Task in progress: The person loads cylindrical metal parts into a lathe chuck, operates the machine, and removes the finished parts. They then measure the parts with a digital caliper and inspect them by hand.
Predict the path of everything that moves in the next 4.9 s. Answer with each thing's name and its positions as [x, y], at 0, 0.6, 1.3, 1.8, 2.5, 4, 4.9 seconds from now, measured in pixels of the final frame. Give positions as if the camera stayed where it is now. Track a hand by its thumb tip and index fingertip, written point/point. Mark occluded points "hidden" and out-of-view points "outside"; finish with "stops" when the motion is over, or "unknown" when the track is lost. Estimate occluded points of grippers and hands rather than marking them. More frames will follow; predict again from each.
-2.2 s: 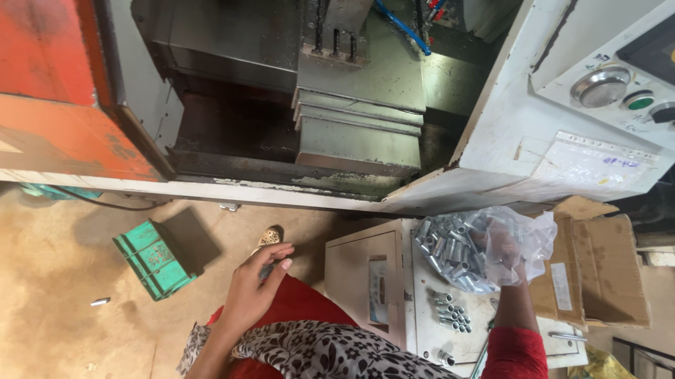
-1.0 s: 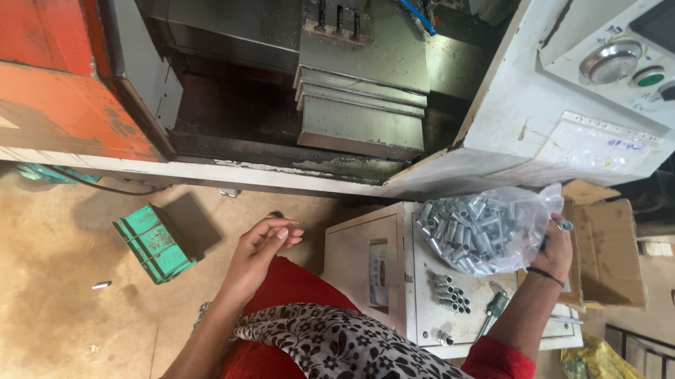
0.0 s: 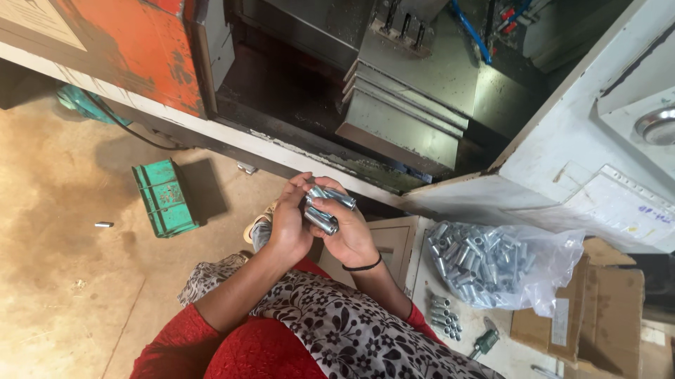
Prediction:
bunch of silver metal sleeves: [326, 207] [304, 209] [305, 202] [287, 177] outside outside outside
silver metal sleeve: hidden hidden [341, 202] [369, 160] outside outside outside
left hand: [297, 185]/[309, 175] [282, 174]/[313, 182] [295, 175]/[317, 182] [272, 143]/[288, 161] outside outside outside
right hand: [317, 201]/[317, 182] [292, 199]/[294, 187] [313, 190]/[308, 177] [384, 150]/[360, 151] outside outside outside

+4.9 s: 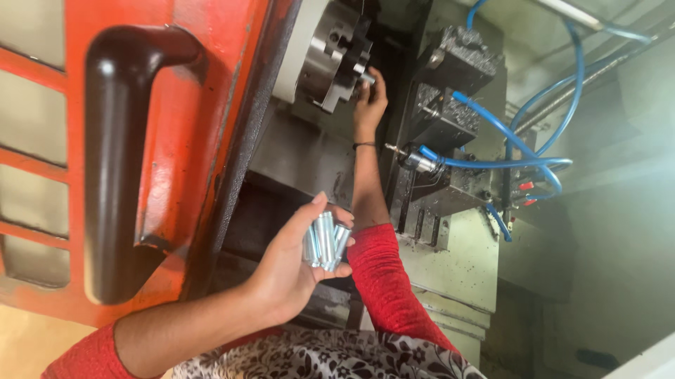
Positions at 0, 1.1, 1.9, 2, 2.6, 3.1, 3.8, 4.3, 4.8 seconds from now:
bunch of silver metal sleeves: [326, 241] outside outside outside outside outside outside outside outside
left hand: [316, 200]/[341, 222] outside outside outside outside outside outside outside outside
right hand: [363, 84]/[371, 71] outside outside outside outside outside outside outside outside

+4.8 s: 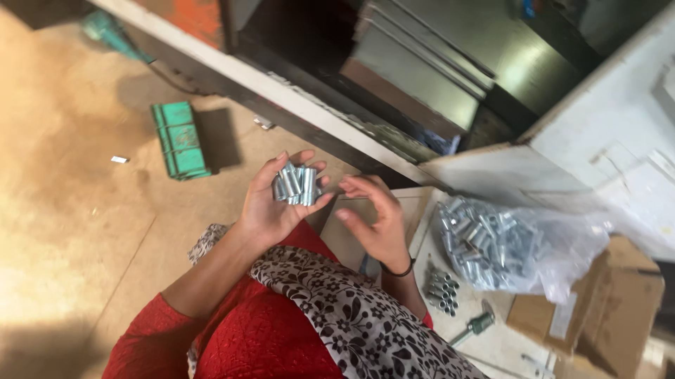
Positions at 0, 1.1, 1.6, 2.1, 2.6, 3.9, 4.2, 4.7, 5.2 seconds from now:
bunch of silver metal sleeves: [296, 184] [298, 89] outside outside outside outside outside [255, 103] [241, 157]
silver metal sleeve: hidden hidden outside outside outside outside outside outside [648, 167]
silver metal sleeve: hidden [410, 51] outside outside outside outside outside hidden hidden
left hand: [282, 154]/[308, 155] [302, 47]/[304, 69] outside outside outside outside outside [253, 72]/[259, 90] [238, 132]/[243, 144]
right hand: [336, 211]/[345, 173] [380, 115]/[385, 92] outside outside outside outside outside [667, 195]/outside [622, 174]/outside

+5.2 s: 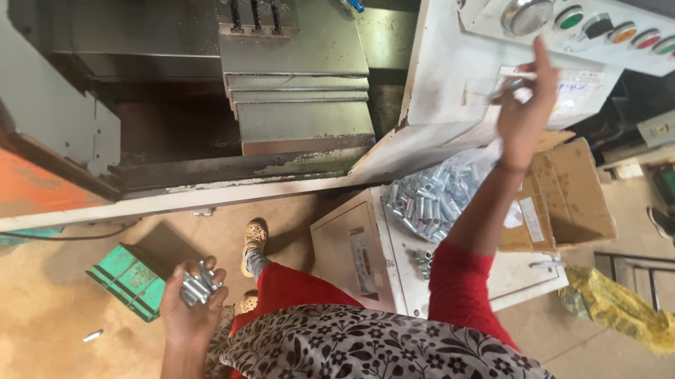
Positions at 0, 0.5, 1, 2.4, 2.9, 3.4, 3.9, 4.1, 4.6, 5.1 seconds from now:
bunch of silver metal sleeves: [199, 285] [240, 278] [232, 299] [304, 262] [322, 256] [317, 260] [307, 271] [285, 280] [220, 283] [206, 253]
silver metal sleeve: [506, 91] [250, 250] [236, 281] [449, 232] [466, 244] [459, 246] hidden hidden hidden hidden
silver metal sleeve: hidden hidden hidden hidden hidden hidden hidden hidden [230, 270] [220, 224]
left hand: [182, 268]/[194, 273] [259, 270]/[258, 259] [258, 290]/[254, 285] [305, 244]/[313, 249] [319, 241]/[328, 248] [314, 243]/[322, 250] [316, 262]/[316, 261] [281, 263]/[298, 265] [213, 268]/[233, 260] [208, 226]/[222, 226]
right hand: [504, 93]/[538, 40] [303, 221]/[304, 166] [289, 249]/[279, 197] [447, 234]/[446, 215] [459, 243]/[466, 235] [464, 241]/[474, 240] [352, 269]/[346, 231] [286, 315]/[258, 262] [239, 304]/[202, 256] [242, 236]/[228, 213]

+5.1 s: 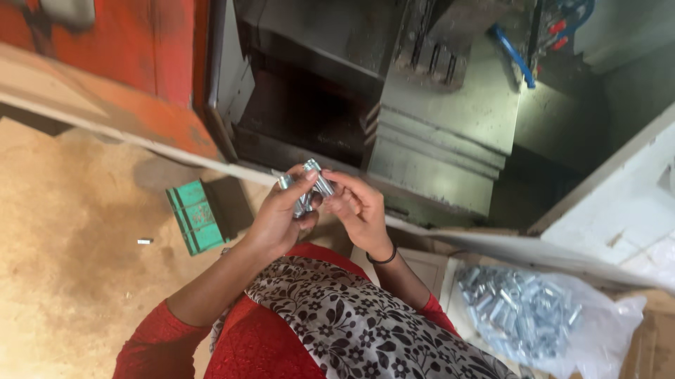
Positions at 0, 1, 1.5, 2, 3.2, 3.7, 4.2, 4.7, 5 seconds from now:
bunch of silver metal sleeves: [296, 195] outside outside outside outside [305, 71] [287, 231] [286, 249] [302, 256]
silver metal sleeve: hidden outside outside outside hidden [343, 86] [304, 223] [302, 234] [324, 243]
silver metal sleeve: [319, 178] outside outside outside outside hidden hidden hidden hidden
left hand: [312, 173]/[319, 180] outside outside outside outside [332, 71]/[340, 50] [303, 220]/[317, 216] [297, 236]/[309, 229] [319, 246]/[329, 236]
right hand: [329, 198]/[328, 172] outside outside outside outside [357, 81]/[370, 39] [634, 237]/outside [663, 193]/outside [389, 255]/[386, 224]

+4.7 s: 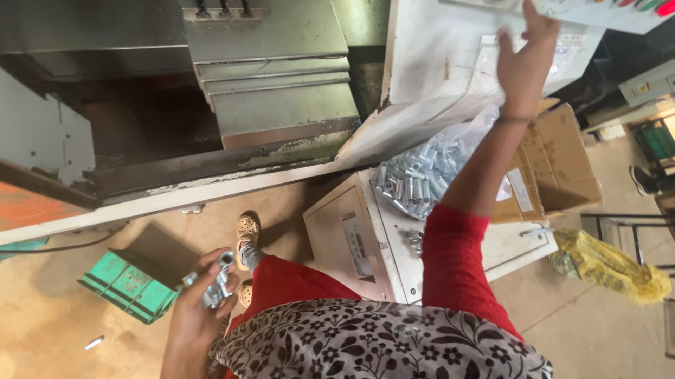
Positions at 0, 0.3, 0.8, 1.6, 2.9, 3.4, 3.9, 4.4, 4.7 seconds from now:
bunch of silver metal sleeves: [212, 287] [228, 286] [228, 288] [264, 280] [267, 259] [205, 293] [193, 302] stops
silver metal sleeve: [226, 260] [249, 256] [254, 256] [286, 250] [278, 238] [219, 266] [207, 275] [214, 273] [214, 274]
green digital caliper: [469, 256] [469, 256] [469, 256] [469, 256] [605, 224] [292, 271] [264, 276] [262, 291] [261, 294]
left hand: [214, 269]/[226, 253] [237, 267]/[246, 249] [234, 269]/[241, 253] [267, 258]/[280, 253] [251, 228]/[273, 235] [184, 267]/[211, 269] [168, 274]/[197, 277] [174, 272]/[205, 271] [177, 271]/[207, 270]
right hand: [501, 36]/outside [302, 237]/[283, 210] [244, 276]/[235, 256] [278, 263]/[279, 242] [588, 242]/[563, 241] [302, 293]/[321, 253] [278, 295]/[291, 255] [276, 304]/[284, 272] [275, 303]/[279, 275]

